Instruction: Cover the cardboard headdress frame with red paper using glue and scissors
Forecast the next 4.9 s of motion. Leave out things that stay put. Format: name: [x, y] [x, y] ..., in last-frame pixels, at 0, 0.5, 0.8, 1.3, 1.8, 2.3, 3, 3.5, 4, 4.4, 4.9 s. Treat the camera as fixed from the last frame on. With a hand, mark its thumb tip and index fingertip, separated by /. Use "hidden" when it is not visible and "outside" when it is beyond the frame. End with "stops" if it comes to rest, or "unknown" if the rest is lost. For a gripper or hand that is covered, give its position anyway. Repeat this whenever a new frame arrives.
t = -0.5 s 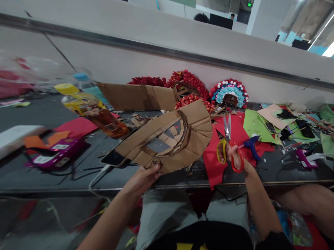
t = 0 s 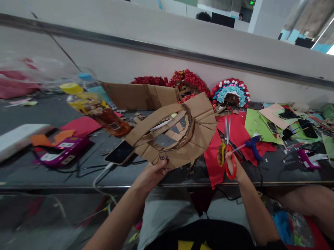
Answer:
cardboard headdress frame: [175, 132] [175, 152] [186, 161] [187, 162] [173, 157] [159, 151] [185, 160] [200, 147] [197, 140] [194, 136] [226, 123]
red and yellow scissors: [228, 147] [235, 169] [252, 167] [246, 166] [234, 138] [224, 125] [229, 122] stops
left hand: [169, 161]/[169, 152] [145, 171]/[151, 162] [154, 180]/[161, 171] [154, 182]/[162, 173] unknown
right hand: [227, 152]/[217, 152] [235, 173]/[225, 171] [264, 174]/[240, 168] [235, 170]/[235, 170] [225, 153]/[223, 152] [221, 126]/[225, 127] [218, 147]/[211, 149] [207, 159]/[202, 156] [226, 149]/[224, 146] [210, 162]/[219, 145] [219, 152]/[239, 122]

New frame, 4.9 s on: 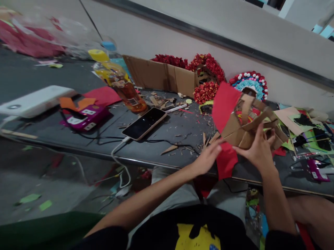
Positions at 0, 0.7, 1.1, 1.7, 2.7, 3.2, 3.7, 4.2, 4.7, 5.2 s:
cardboard headdress frame: [245, 119] [254, 122] [241, 134] [203, 163] [208, 161] [205, 163] [187, 164] [197, 162] [202, 162] [208, 145]
cut piece of red paper: [226, 160] [212, 119] stops
black smartphone: [145, 124] [145, 124] [141, 123] [149, 121] [151, 128] stops
left hand: [220, 150]/[226, 139] [213, 135]/[214, 126] [179, 121]/[174, 112] [161, 122]/[143, 114] [146, 137]/[137, 135] [135, 120]/[140, 127] [132, 143]/[134, 125] [191, 171]/[183, 168] [195, 172]/[188, 168] [198, 139]/[197, 137]
right hand: [232, 146]/[259, 120] [239, 147]/[271, 125] [229, 162]/[254, 135] [194, 198]/[213, 157] [195, 182]/[209, 161] [195, 181]/[207, 167] [200, 170]/[198, 163] [202, 172]/[197, 168] [202, 181]/[203, 167] [199, 172]/[202, 157]

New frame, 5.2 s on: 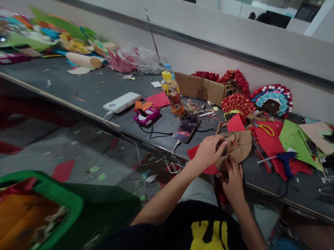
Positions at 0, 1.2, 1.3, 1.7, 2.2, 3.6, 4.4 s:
cardboard headdress frame: [230, 149] [217, 150] [217, 150] [217, 150] hidden [228, 139] [229, 133]
cut piece of red paper: [236, 124] [236, 124] [236, 124] [236, 124] hidden [255, 156] [242, 154]
left hand: [226, 142]/[224, 141] [197, 128]/[184, 118] [198, 127]/[187, 117] [201, 147]/[195, 140] unknown

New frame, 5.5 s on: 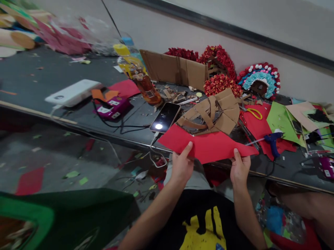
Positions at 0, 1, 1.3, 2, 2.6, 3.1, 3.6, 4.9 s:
cardboard headdress frame: [206, 119] [209, 124] [206, 124] [211, 132] [210, 136] [211, 136] [208, 138] [210, 133]
cut piece of red paper: [217, 147] [218, 150] [218, 152] [226, 159] [232, 154] [235, 148] [237, 144] [228, 157]
left hand: [193, 141]/[185, 138] [190, 136]/[191, 134] [192, 137]/[191, 136] [194, 138]/[197, 139] [200, 142]/[198, 141] [200, 145]/[197, 142] [207, 150]/[204, 146] [201, 147]/[197, 148]
right hand: [236, 149]/[237, 148] [231, 156]/[237, 158] [233, 159]/[236, 157] [217, 156]/[230, 159] [226, 137]/[227, 144] unknown

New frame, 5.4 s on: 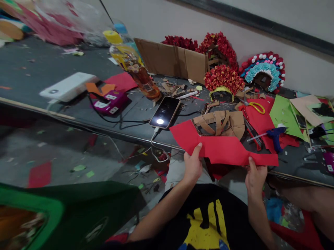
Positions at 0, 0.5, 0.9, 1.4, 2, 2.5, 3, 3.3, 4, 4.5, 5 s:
cardboard headdress frame: [211, 127] [213, 124] [214, 124] [214, 122] [217, 121] [216, 114] [213, 116] [213, 117] [213, 114] [202, 102] [208, 92]
cut piece of red paper: [230, 151] [224, 150] [222, 148] [225, 147] [229, 145] [229, 139] [226, 139] [225, 139] [226, 138] [232, 120] [227, 132]
blue glue gun: [276, 135] [276, 135] [276, 135] [276, 135] [276, 135] [276, 135] [276, 135] [276, 135] [276, 135] [276, 135] [282, 131]
left hand: [201, 142]/[199, 141] [196, 141]/[193, 140] [199, 142]/[195, 138] [200, 141]/[195, 141] [204, 141]/[198, 138] [201, 135]/[165, 117] [198, 134]/[175, 124] [197, 135]/[178, 128] [198, 137]/[184, 133] [187, 124]/[183, 124] [196, 121]/[197, 121]
right hand: [250, 157]/[255, 153] [244, 158]/[244, 157] [230, 151]/[233, 146] [231, 148]/[233, 142] [234, 147]/[238, 142] [232, 139]/[236, 134] [230, 140]/[233, 134] [229, 140]/[233, 135] [230, 137]/[232, 133] [233, 119]/[234, 116] [256, 132]/[262, 128]

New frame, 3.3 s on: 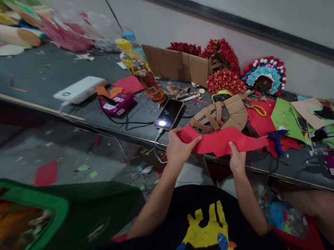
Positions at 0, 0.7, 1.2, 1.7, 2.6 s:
cardboard headdress frame: [215, 119] [215, 116] [204, 105] [210, 96] [227, 111]
cut piece of red paper: [227, 141] [228, 139] [234, 122] [228, 134] [224, 143]
blue glue gun: [277, 138] [277, 138] [277, 138] [283, 133] [253, 144]
left hand: [200, 137]/[181, 130] [200, 139]/[187, 134] [190, 126]/[186, 126] [198, 123]/[199, 123] [210, 131]/[211, 129]
right hand: [230, 142]/[234, 137] [232, 139]/[233, 135] [235, 122]/[235, 119] [257, 134]/[264, 130] [253, 154]/[255, 147]

